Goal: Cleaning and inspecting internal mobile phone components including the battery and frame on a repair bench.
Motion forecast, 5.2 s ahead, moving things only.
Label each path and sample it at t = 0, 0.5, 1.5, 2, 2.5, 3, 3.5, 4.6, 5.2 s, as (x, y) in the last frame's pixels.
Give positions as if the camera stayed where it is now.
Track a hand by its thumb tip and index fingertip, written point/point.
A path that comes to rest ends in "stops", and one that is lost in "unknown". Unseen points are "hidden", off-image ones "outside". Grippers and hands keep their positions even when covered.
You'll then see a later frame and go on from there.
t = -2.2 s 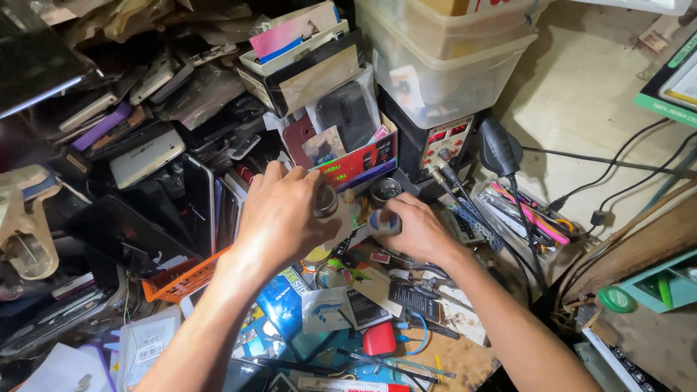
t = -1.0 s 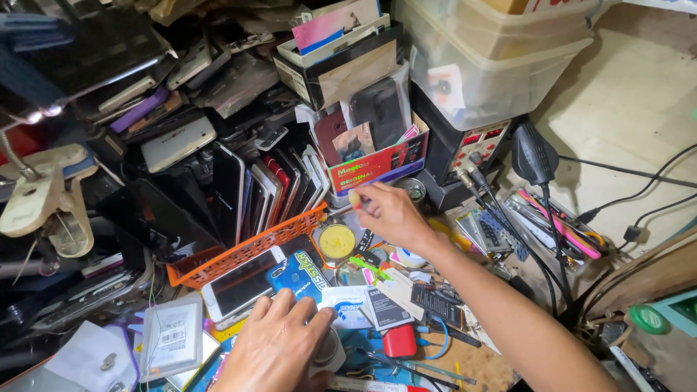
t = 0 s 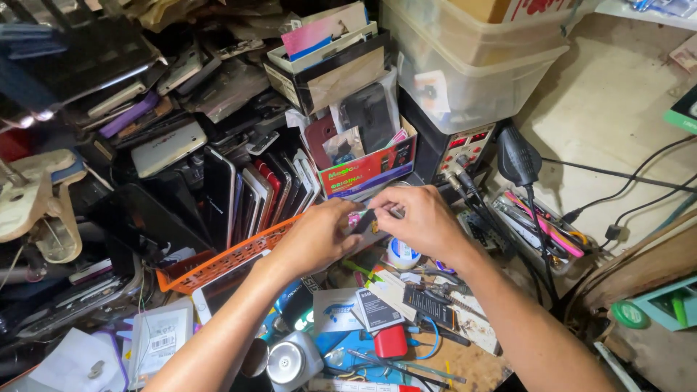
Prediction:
black phone flex part: (365, 220) (279, 202) (318, 196) (294, 190) (363, 123) hidden hidden hidden hidden
orange flex cable: hidden hidden (335, 186) (373, 203) (375, 115) (370, 129) (364, 143) (394, 134) (394, 134)
left hand: (355, 238)/(358, 211) (268, 213)/(284, 215) (340, 201)/(332, 193) (296, 190)/(310, 201) (372, 138)/(359, 121) (341, 166)/(338, 145) (332, 184)/(328, 164) (385, 171)/(386, 145) (336, 183)/(341, 169)
right hand: (377, 216)/(372, 211) (360, 209)/(360, 211) (363, 176)/(362, 179) (381, 219)/(380, 214) (389, 133)/(378, 130) (386, 133)/(380, 121) (377, 136)/(374, 139) (373, 213)/(378, 216) (379, 141)/(380, 143)

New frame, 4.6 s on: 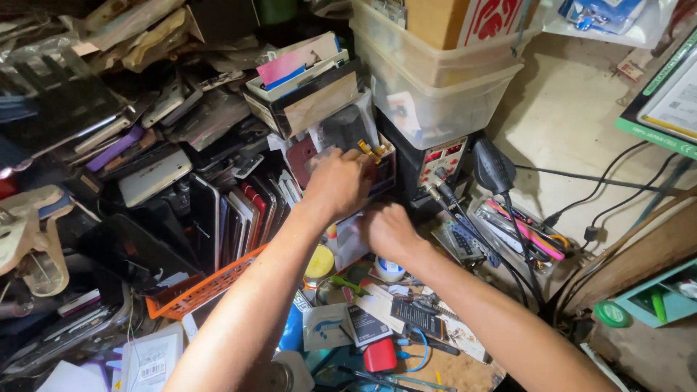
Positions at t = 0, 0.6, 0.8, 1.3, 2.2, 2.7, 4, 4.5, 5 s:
plastic solvent bottle with metal cap: (289, 373) (289, 373) (289, 373) (275, 374) (364, 221) (353, 224) (409, 215) (408, 229) (412, 230)
small white jar with blue label: (389, 268) (389, 268) (389, 268) (389, 268) (389, 262) (393, 228) hidden (349, 235) (349, 235)
pink and green sticker: (345, 234) (345, 234) (345, 234) (345, 234) (401, 234) (402, 204) (466, 243) (459, 253) (459, 249)
left hand: (367, 188)/(366, 163) (315, 204)/(320, 190) (291, 359)/(297, 268) (258, 383)/(281, 345) (365, 231)/(366, 200) (355, 239)/(355, 206) (410, 233)/(409, 193) (412, 241)/(408, 207) (416, 241)/(413, 209)
right hand: (360, 229)/(366, 231) (360, 159)/(361, 161) (373, 178)/(354, 163) (382, 240)/(376, 225) (391, 259)/(397, 245) (385, 243)/(399, 216) (471, 258)/(459, 244) (462, 273)/(445, 262) (452, 264)/(448, 262)

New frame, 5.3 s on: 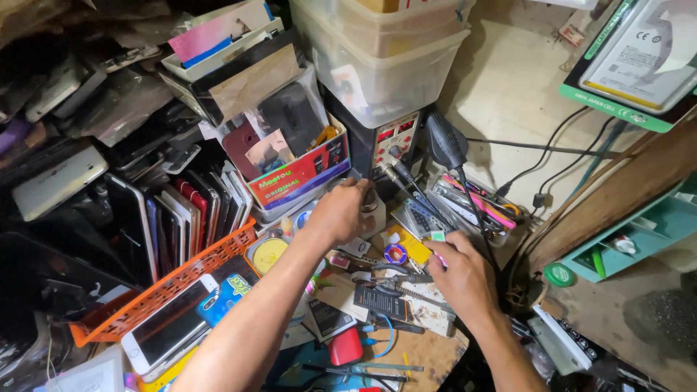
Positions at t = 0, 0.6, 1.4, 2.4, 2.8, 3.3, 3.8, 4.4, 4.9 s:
pink and green sticker: (438, 241) (440, 244) hidden hidden hidden (451, 259) (449, 258) (446, 256) (442, 245)
bunch of metal tweezers: hidden hidden (312, 259) (303, 283) (292, 291) (322, 267) (327, 277) (284, 272) (291, 283)
flat yellow tool: (409, 245) (409, 245) (409, 245) hidden hidden (397, 274) (365, 299) stops
left hand: (373, 224)/(369, 189) (373, 226)/(371, 187) (306, 284)/(299, 265) (325, 293)/(311, 294) (310, 293)/(309, 300) (329, 268)/(345, 281) (342, 276)/(354, 289) (297, 268)/(319, 285) (300, 286)/(319, 306)
right hand: (433, 260)/(425, 249) (441, 267)/(435, 252) (348, 254)/(351, 247) (417, 227)/(414, 211) (409, 247)/(409, 235) (407, 271)/(405, 255) (423, 243)/(434, 258) (439, 265)/(442, 245) (437, 257)/(445, 248)

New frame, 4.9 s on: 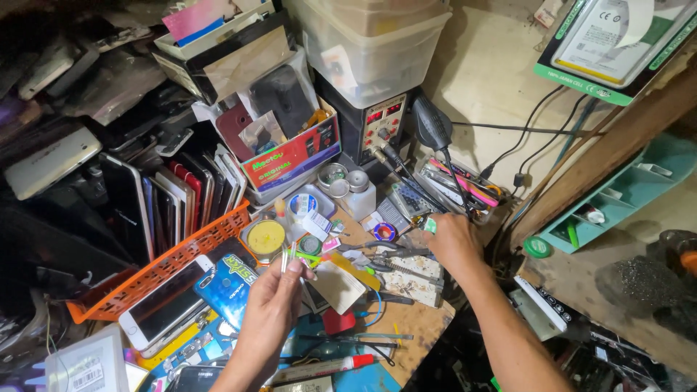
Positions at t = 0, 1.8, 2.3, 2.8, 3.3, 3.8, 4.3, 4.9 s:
pink and green sticker: (430, 225) hidden (390, 245) (397, 243) (378, 232) (323, 223) (365, 233) (311, 153)
bunch of metal tweezers: (288, 258) outside outside outside outside (203, 323) (282, 282) (205, 356)
small white printed packet: (316, 224) (316, 224) (316, 224) (316, 224) (316, 224) (315, 228) (349, 237) (236, 346)
left hand: (296, 261)/(314, 280) outside outside outside outside (217, 326)/(229, 333) (299, 290)/(285, 273) (231, 346)/(237, 354)

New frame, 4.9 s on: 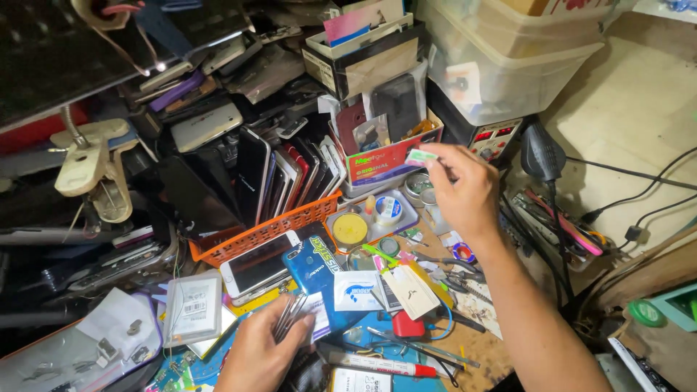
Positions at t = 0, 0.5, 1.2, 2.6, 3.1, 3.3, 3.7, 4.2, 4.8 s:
pink and green sticker: (420, 158) (378, 138) (371, 132) hidden hidden hidden hidden hidden hidden
bunch of metal tweezers: (289, 317) (255, 354) (240, 376) (327, 309) (353, 290) (348, 277) (274, 316) (255, 331) (311, 324)
black and silver Samsung battery: (390, 292) (390, 292) (390, 292) (416, 278) (406, 288) (403, 288) (311, 320) (291, 338) (338, 357)
white battery with orange edge: (362, 382) (362, 382) (362, 382) (362, 382) (362, 382) (362, 382) (362, 382) outside (355, 344)
small white printed packet: (315, 316) (282, 350) (267, 370) (343, 334) stops
left hand: (311, 315)/(313, 323) (281, 349)/(281, 353) (270, 368)/(272, 368) (343, 319)/(324, 322) (370, 294)/(359, 295) (368, 285)/(360, 279) (294, 314)/(303, 318) (273, 330)/(275, 322) (324, 330)/(337, 344)
right hand: (435, 163)/(423, 151) (388, 136)/(376, 128) (386, 128)/(375, 125) (425, 300)/(410, 257) (412, 310)/(394, 274) (411, 310)/(400, 281) (363, 382)/(373, 352) outside/(361, 378) (349, 377)/(356, 323)

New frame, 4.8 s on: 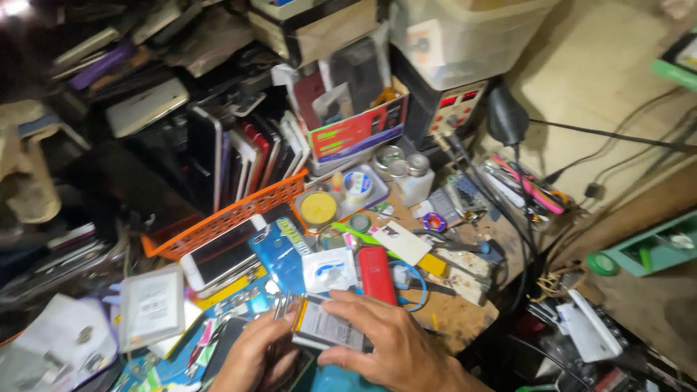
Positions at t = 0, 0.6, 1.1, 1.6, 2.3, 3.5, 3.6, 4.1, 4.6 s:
bunch of metal tweezers: (283, 309) (310, 301) (451, 202) (402, 187) (387, 170) (398, 208) (383, 191) (352, 233) (321, 276)
flat yellow tool: (431, 265) (431, 265) (431, 265) (431, 265) (431, 265) (431, 265) (431, 265) (431, 265) (416, 256)
black and silver Samsung battery: (313, 340) (461, 200) (461, 204) hidden hidden hidden hidden (458, 201) (458, 201)
white battery with orange edge: (329, 324) hidden hidden (452, 206) (448, 213) (464, 218) (453, 214) (438, 211) (438, 211)
purple solder wick spool: (435, 222) (435, 222) hidden hidden hidden (389, 223) (380, 200) (368, 190) (358, 183)
cream rectangular card: (402, 242) (402, 242) (402, 242) (402, 242) (402, 242) (402, 242) (402, 242) (406, 238) (326, 329)
left hand: (297, 314)/(312, 327) (335, 302)/(346, 302) (435, 225)/(425, 220) (429, 223)/(420, 208) (378, 203)/(369, 185) (397, 228)/(386, 227) (379, 211)/(372, 202) (359, 182)/(355, 186) (327, 291)/(318, 299)
right hand: (324, 358)/(327, 304) (445, 208)/(463, 198) (448, 210)/(462, 194) (456, 223)/(457, 197) (446, 218)/(450, 195) (437, 209)/(429, 202) (452, 208)/(439, 203) (426, 250)/(419, 233) (432, 234)/(417, 225)

